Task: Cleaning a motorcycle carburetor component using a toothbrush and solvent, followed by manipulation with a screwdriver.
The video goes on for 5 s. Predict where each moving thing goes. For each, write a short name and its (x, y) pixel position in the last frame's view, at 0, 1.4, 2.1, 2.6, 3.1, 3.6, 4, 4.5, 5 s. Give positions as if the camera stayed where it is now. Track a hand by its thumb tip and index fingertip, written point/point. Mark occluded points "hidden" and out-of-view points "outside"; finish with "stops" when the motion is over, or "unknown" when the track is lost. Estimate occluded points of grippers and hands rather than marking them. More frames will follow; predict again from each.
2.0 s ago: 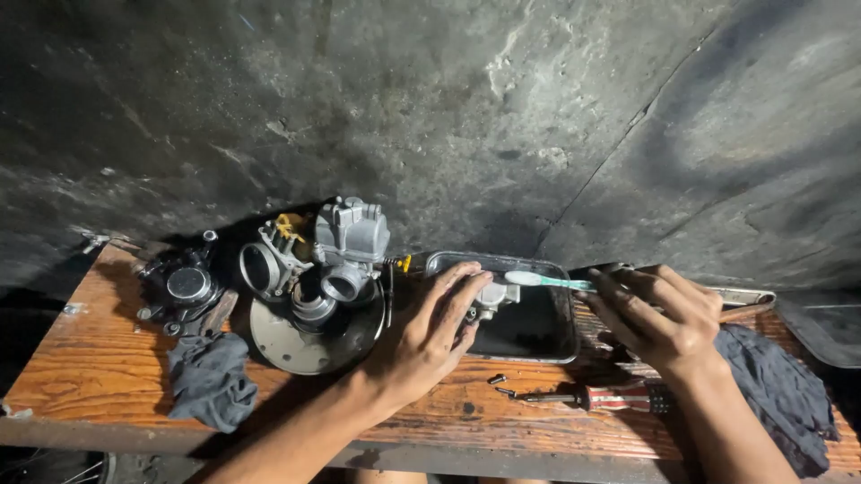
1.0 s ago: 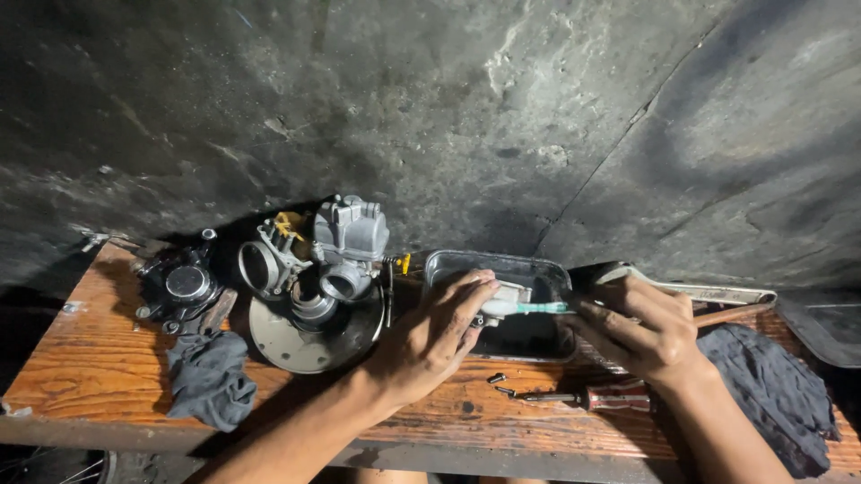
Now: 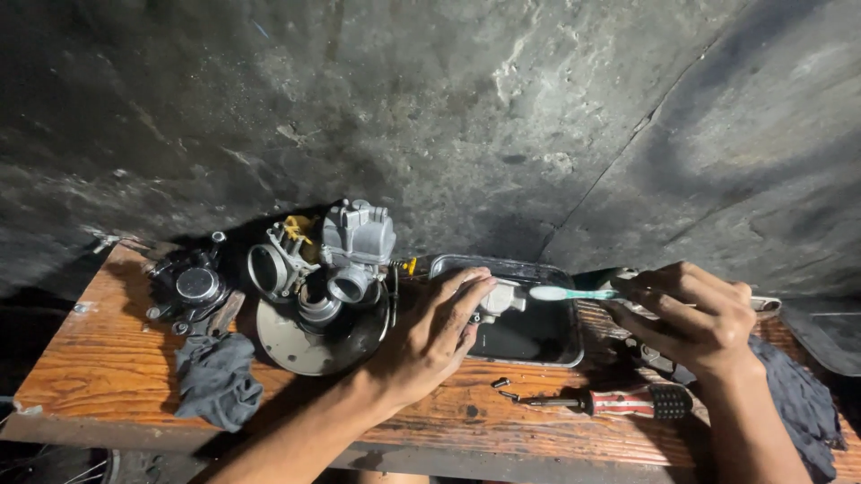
teal and white toothbrush: (592, 294) (574, 296) (562, 312) (568, 318) (582, 331) (592, 328) (586, 333) (593, 326) (606, 288)
silver carburetor float bowl: (499, 300) (493, 305) (493, 313) (500, 312) (505, 323) (507, 326) (508, 325) (509, 323) (503, 320)
left hand: (469, 317)/(486, 281) (496, 342)/(480, 269) (498, 346)/(480, 275) (493, 334)/(492, 276) (484, 328)/(507, 293) (490, 334)/(508, 297) (490, 336)/(506, 298) (492, 333)/(507, 298) (503, 347)/(490, 279)
right hand: (610, 301)/(631, 300) (605, 314)/(609, 298) (597, 320)/(596, 302) (598, 329)/(605, 311) (616, 329)/(620, 318) (627, 329)/(635, 313) (618, 330)/(627, 320) (632, 320)/(634, 318) (636, 294)/(639, 280)

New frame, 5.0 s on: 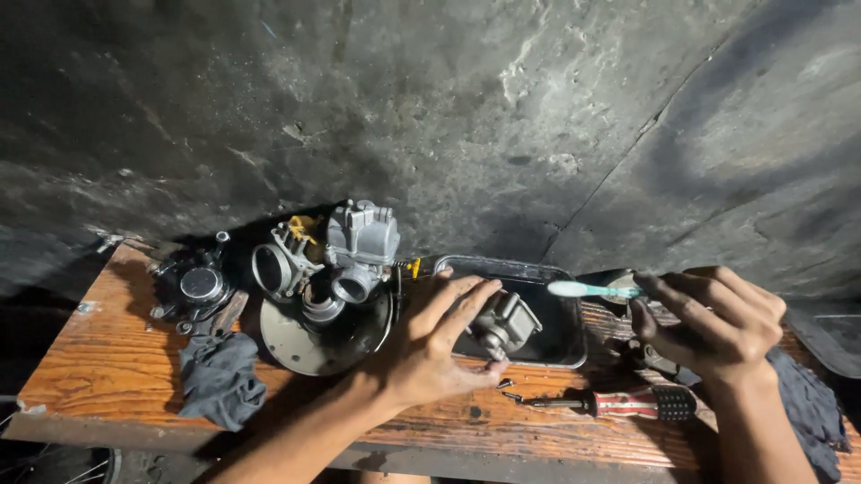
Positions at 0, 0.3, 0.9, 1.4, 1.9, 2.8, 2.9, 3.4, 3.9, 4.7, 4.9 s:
teal and white toothbrush: (609, 292) (571, 295) (567, 292) (563, 300) (565, 299) (562, 313) (546, 328) (565, 314) (568, 298) (578, 298) (576, 298)
silver carburetor float bowl: (506, 324) (499, 316) (499, 318) (494, 317) (493, 317) (488, 315) (489, 312) (481, 312) (493, 312) stops
left hand: (506, 351)/(493, 282) (505, 360)/(482, 276) (513, 363)/(477, 277) (513, 354)/(478, 282) (512, 357)/(475, 276) (507, 361)/(472, 276) (508, 361)/(476, 276) (503, 353)/(475, 280) (506, 360)/(475, 276) (507, 344)/(471, 272) (506, 350)/(465, 270)
right hand: (640, 298)/(642, 284) (595, 304)/(610, 295) (597, 304)/(614, 307) (590, 313)/(601, 308) (593, 312)/(601, 304) (585, 322)/(599, 317) (574, 336)/(594, 339) (595, 323)/(642, 352) (595, 307)/(631, 321) (605, 303)/(643, 318) (599, 307)/(638, 320)

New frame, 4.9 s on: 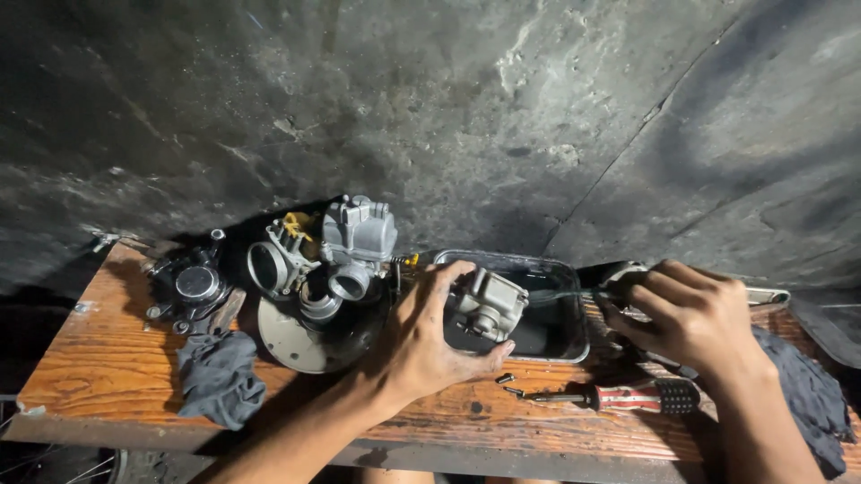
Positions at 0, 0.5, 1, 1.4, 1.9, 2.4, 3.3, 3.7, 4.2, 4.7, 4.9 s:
teal and white toothbrush: (579, 293) (593, 296) (580, 293) (581, 294) (564, 309) (569, 301) (574, 289) (576, 284) (604, 268) (572, 299) (574, 300)
right hand: (601, 303)/(642, 316) (618, 296)/(643, 299) (600, 302)/(647, 319) (607, 303)/(625, 297) (602, 319)/(637, 325) (593, 314)/(627, 318) (598, 301)/(619, 299) (596, 293)/(620, 295) (625, 272)/(644, 278) (598, 310)/(613, 300) (601, 309)/(614, 303)

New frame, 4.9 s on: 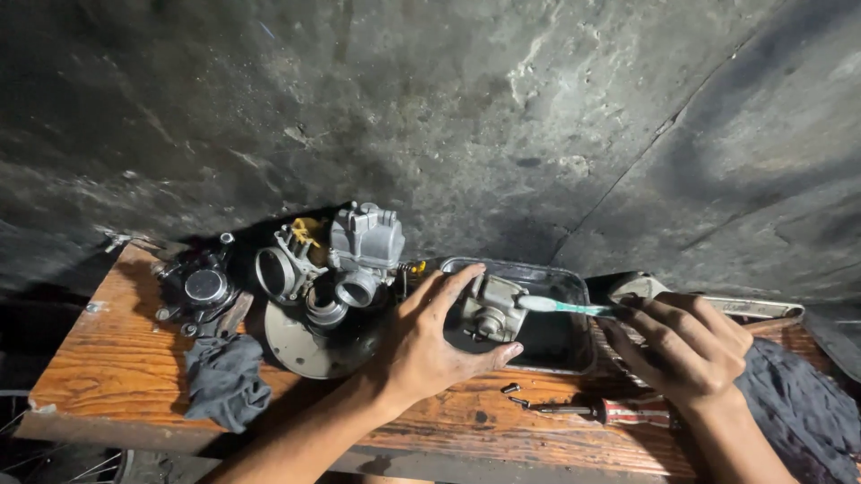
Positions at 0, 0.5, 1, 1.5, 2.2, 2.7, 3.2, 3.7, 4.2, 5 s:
teal and white toothbrush: (581, 309) (569, 333) (582, 317) (566, 330) (574, 317) (571, 327) (561, 335) (561, 331) (560, 334) (550, 324)
right hand: (608, 319)/(622, 314) (601, 341)/(621, 335) (612, 329)/(637, 323) (590, 341)/(619, 338) (598, 329)/(621, 326) (601, 338)/(620, 335) (594, 350)/(609, 343) (583, 346)/(609, 342) (584, 348)/(609, 343) (577, 342)/(592, 338)

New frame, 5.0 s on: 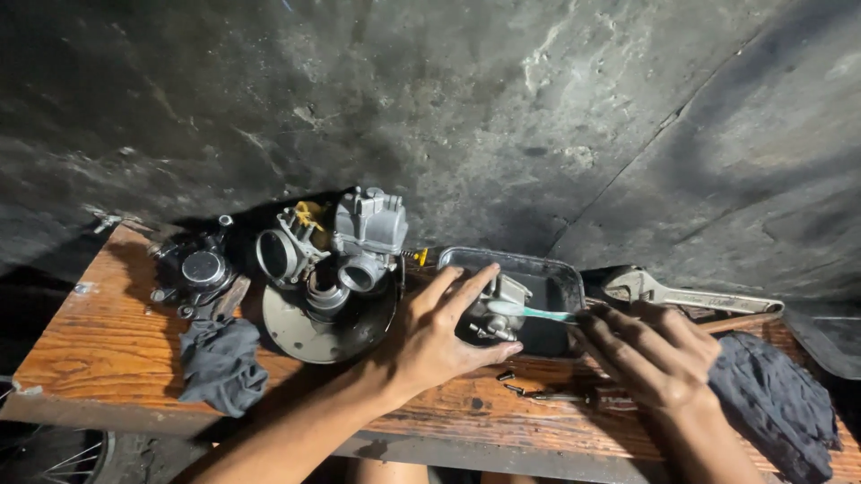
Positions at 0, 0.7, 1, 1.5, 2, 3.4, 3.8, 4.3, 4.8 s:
teal and white toothbrush: (550, 315) (575, 332) (563, 330) (577, 319) (599, 282) (621, 313) (622, 297) (581, 306) (566, 302)
silver carburetor float bowl: (498, 307) (500, 301) (499, 301) (500, 301) (501, 297) (491, 311) (493, 314) (518, 288) (514, 281)
left hand: (515, 350)/(493, 270) (512, 349)/(484, 265) (508, 347)/(485, 268) (507, 345)/(488, 267) (509, 337)/(486, 259) (515, 354)/(477, 246) (525, 370)/(488, 256) (486, 368)/(478, 295) (265, 270)/(231, 210)
right hand: (576, 332)/(590, 328) (603, 341)/(622, 337) (590, 334)/(609, 335) (614, 330)/(624, 326) (616, 291)/(636, 293) (508, 347)/(512, 282) (510, 359)/(514, 277) (539, 331)/(544, 264) (524, 317)/(533, 258)

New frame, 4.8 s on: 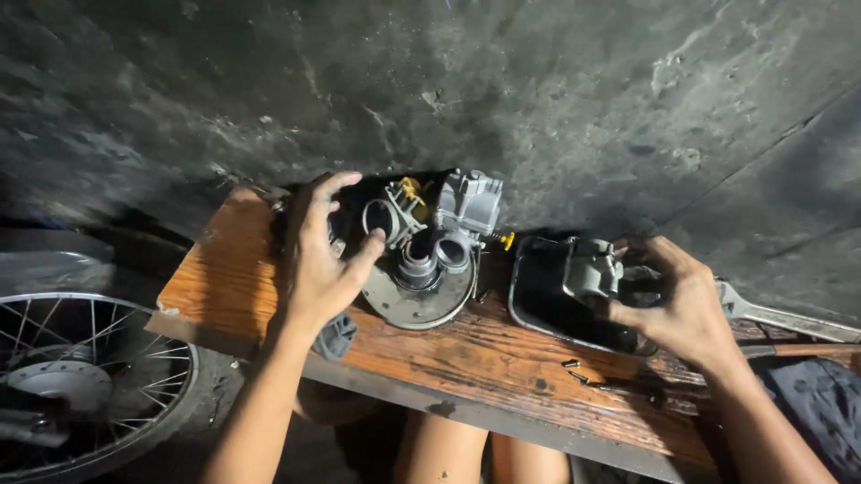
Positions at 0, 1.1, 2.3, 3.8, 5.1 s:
teal and white toothbrush: (643, 296) hidden hidden (678, 331) hidden
silver carburetor float bowl: (592, 270) (655, 261) (615, 354) (576, 353) (528, 366)
carburetor body with yellow floats: (394, 214) (382, 214) (508, 375) (496, 366) (481, 368)
left hand: (381, 230)/(357, 176) (398, 249)/(368, 187) (501, 415)/(472, 354) (499, 406)/(455, 338) (502, 399)/(462, 330)
right hand: (598, 305)/(613, 251) (645, 299)/(668, 250) (629, 409)/(625, 312) (594, 383)/(586, 385) (568, 418)/(525, 325)

